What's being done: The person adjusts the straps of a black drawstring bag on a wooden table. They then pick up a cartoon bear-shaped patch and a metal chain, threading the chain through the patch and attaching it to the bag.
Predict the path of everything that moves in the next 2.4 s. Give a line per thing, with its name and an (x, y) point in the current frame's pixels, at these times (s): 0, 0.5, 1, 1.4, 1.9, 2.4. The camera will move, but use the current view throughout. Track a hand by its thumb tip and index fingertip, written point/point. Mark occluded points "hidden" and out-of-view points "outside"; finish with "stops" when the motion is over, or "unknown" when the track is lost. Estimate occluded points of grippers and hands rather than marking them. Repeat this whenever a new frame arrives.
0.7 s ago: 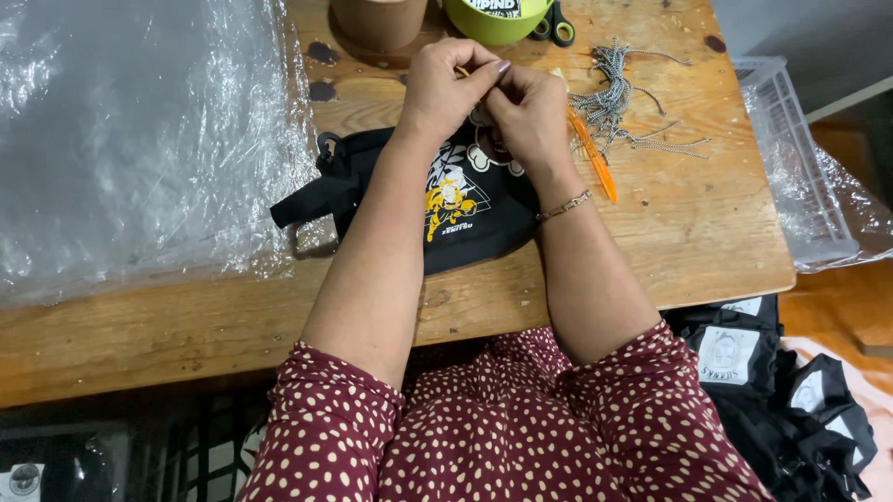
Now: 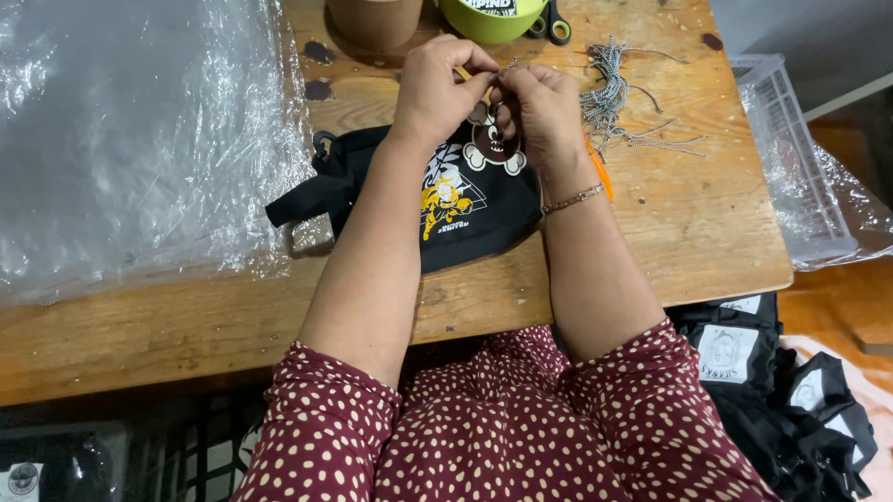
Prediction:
thin metal ball chain: (502, 71) (499, 76) (493, 92) (493, 93) hidden hidden
left hand: (488, 75)/(496, 72) (492, 74)/(488, 78) (484, 101)/(491, 82) (483, 122)/(487, 93) (475, 110)/(509, 55) (479, 117)/(492, 100)
right hand: (501, 77)/(504, 90) (499, 78)/(502, 90) (494, 87)/(503, 80) (506, 96)/(497, 86) (507, 100)/(498, 91) (510, 104)/(505, 97)

